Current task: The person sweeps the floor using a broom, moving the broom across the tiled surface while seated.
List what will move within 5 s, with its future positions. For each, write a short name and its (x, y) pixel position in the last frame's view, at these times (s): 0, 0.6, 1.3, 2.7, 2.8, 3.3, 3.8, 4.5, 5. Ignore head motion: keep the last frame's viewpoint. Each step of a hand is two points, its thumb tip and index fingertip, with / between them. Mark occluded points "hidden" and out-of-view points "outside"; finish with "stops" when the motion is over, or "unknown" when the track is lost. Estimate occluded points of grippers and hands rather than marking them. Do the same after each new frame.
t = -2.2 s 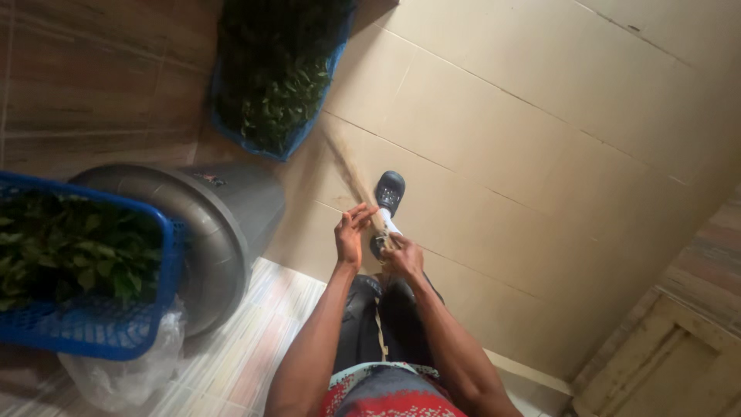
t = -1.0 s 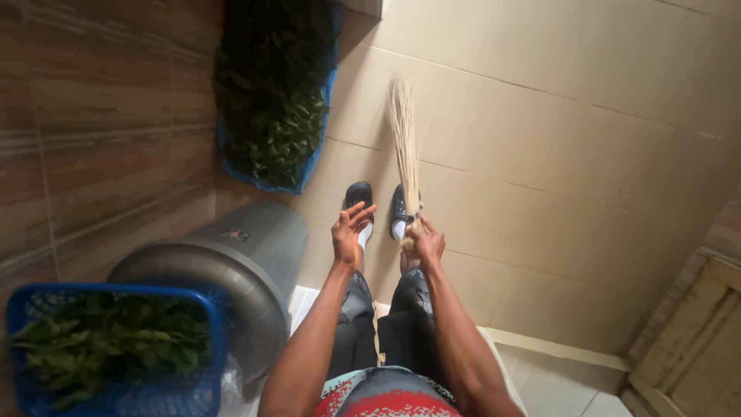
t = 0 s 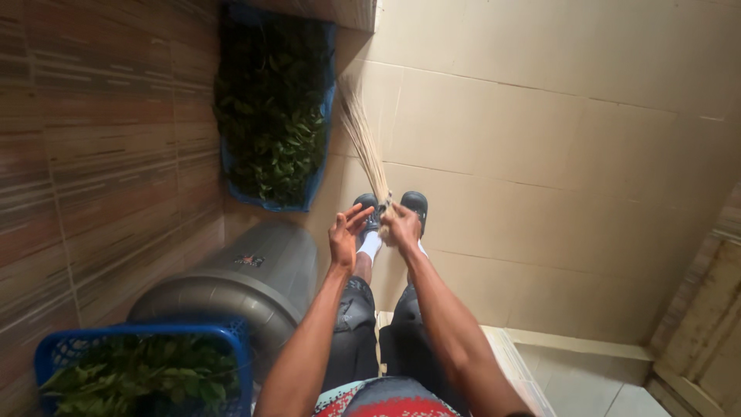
straw hand broom: (370, 164) (363, 153) (384, 173) (423, 176) (436, 172) (432, 157) (479, 133) (456, 116) (418, 115)
left hand: (339, 212)/(359, 205) (336, 207)/(357, 200) (346, 208)/(367, 203) (392, 193)/(409, 190) (398, 190)/(415, 188) (419, 178)/(432, 178) (415, 167)/(428, 167) (406, 165)/(420, 165) (390, 166)/(405, 165)
right hand: (384, 217)/(394, 202) (375, 203)/(386, 186) (401, 240)/(412, 225) (428, 239)/(441, 226) (440, 230)/(451, 220) (439, 227)/(448, 210) (468, 191)/(479, 179) (446, 170)/(459, 159) (423, 166)/(432, 158)

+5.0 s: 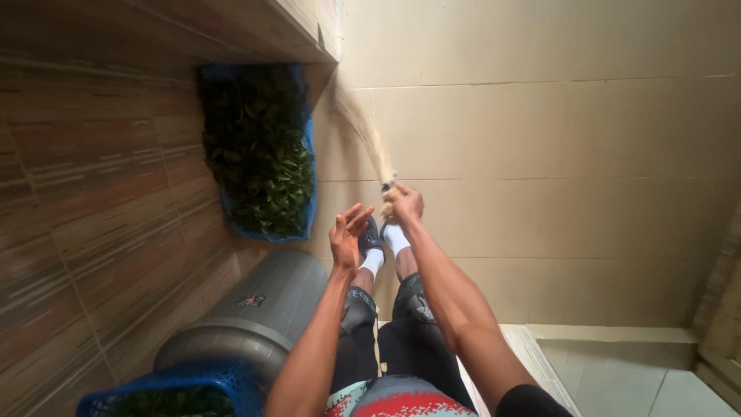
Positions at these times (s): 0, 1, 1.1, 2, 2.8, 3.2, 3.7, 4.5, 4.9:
straw hand broom: (375, 148) (390, 189) (395, 200) (402, 159) (422, 186) (432, 199) (466, 177) (497, 74) (516, 130)
left hand: (337, 215)/(359, 206) (351, 231)/(370, 222) (355, 232)/(375, 224) (349, 229)/(369, 219) (370, 225)/(388, 218) (374, 223)/(393, 218) (445, 216)/(449, 228) (451, 135)/(452, 146) (462, 185)/(455, 188)
right hand: (386, 196)/(397, 185) (407, 251)/(417, 231) (412, 260)/(423, 243) (402, 214)/(413, 197) (428, 258)/(438, 239) (433, 263)/(445, 246) (460, 269)/(459, 250) (426, 158)/(460, 162) (432, 195)/(466, 207)

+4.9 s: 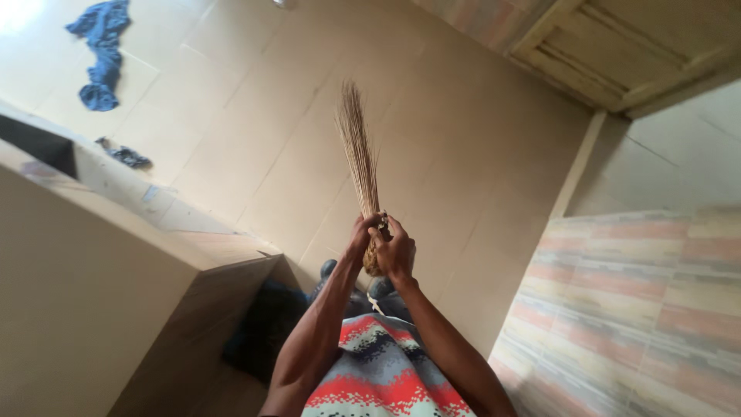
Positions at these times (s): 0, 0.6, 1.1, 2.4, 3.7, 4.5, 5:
straw hand broom: (364, 180) (410, 203) (418, 210) (449, 239) (402, 280) (413, 275) (433, 296)
left hand: (380, 214)/(381, 218) (410, 252)/(409, 249) (411, 252)/(408, 255) (441, 267)/(438, 275) (394, 271)/(399, 276) (401, 270)/(407, 276) (400, 266)/(405, 272)
right hand: (370, 230)/(387, 217) (400, 280)/(412, 256) (391, 276)/(416, 260) (440, 282)/(449, 279) (391, 313)/(388, 314) (399, 310)/(404, 305) (411, 329)/(415, 326)

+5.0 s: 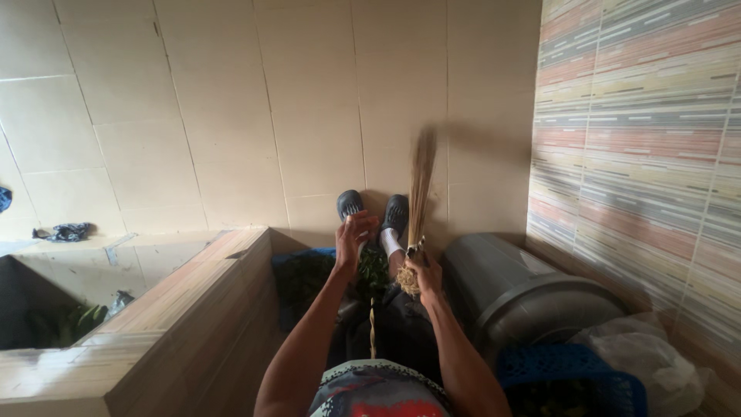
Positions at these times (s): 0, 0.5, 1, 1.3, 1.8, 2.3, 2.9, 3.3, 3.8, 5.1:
straw hand broom: (418, 208) (362, 185) (433, 193) (383, 172) (434, 169) (381, 148) (418, 148) (387, 112) (419, 123) (389, 75)
left hand: (349, 216)/(365, 211) (340, 212)/(357, 208) (344, 201)/(360, 198) (348, 194)/(363, 190) (356, 186)/(371, 182) (362, 180)/(376, 178) (357, 171)/(372, 168) (362, 163)/(376, 161) (366, 153)/(380, 152) (368, 113)/(381, 114)
right hand: (407, 262)/(414, 250) (374, 232)/(374, 226) (419, 227)/(421, 221) (388, 218)/(388, 213) (425, 219)/(433, 207) (401, 196)/(400, 191) (420, 186)/(420, 189) (403, 173)/(406, 163) (424, 164)/(424, 176) (410, 128)/(408, 128)

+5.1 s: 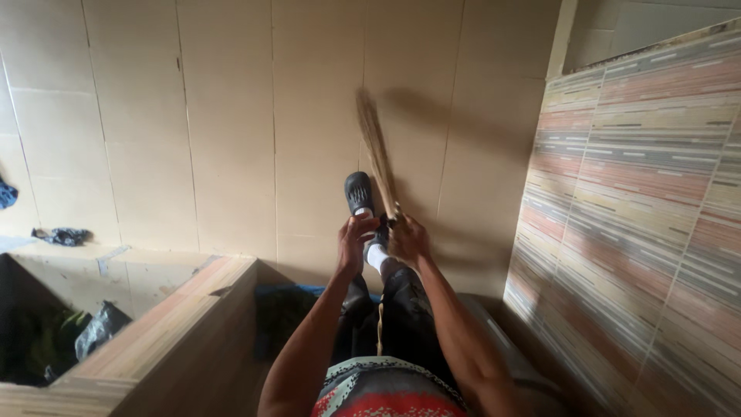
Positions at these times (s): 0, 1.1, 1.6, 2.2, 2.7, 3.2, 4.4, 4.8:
straw hand broom: (381, 171) (409, 161) (370, 157) (413, 158) (379, 129) (396, 138) (386, 86) (445, 91)
left hand: (352, 217)/(366, 213) (347, 184)/(362, 184) (342, 182)/(359, 183) (341, 176)/(359, 176) (339, 168)/(356, 168) (337, 158)/(356, 159) (357, 118)/(374, 121) (369, 108)/(385, 111)
right hand: (393, 224)/(392, 220) (401, 224)/(412, 209) (373, 210)/(378, 201) (402, 205)/(404, 203) (389, 187)/(388, 187) (391, 181)/(395, 184) (403, 126)/(400, 138) (442, 148)/(451, 140)

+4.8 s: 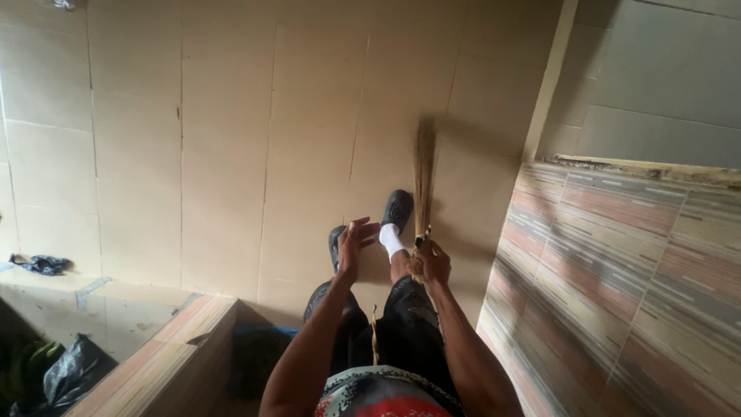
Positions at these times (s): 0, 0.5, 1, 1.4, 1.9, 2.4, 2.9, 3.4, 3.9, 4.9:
straw hand broom: (423, 197) (381, 169) (429, 190) (387, 164) (448, 172) (396, 135) (439, 145) (389, 112) (412, 121) (402, 108)
left hand: (351, 222)/(367, 218) (357, 219)/(372, 215) (359, 215)/(375, 210) (369, 211)/(383, 207) (372, 200)/(387, 197) (376, 186)/(391, 183) (373, 168)/(388, 168) (364, 148)/(379, 150) (363, 139)/(377, 142) (358, 132)/(373, 136)
right hand: (416, 249)/(425, 239) (396, 221)/(395, 216) (424, 232)/(426, 233) (406, 208)/(405, 211) (439, 217)/(442, 216) (417, 191)/(416, 185) (436, 194)/(437, 197) (407, 164)/(408, 167) (416, 160)/(412, 173) (396, 155)/(401, 157)

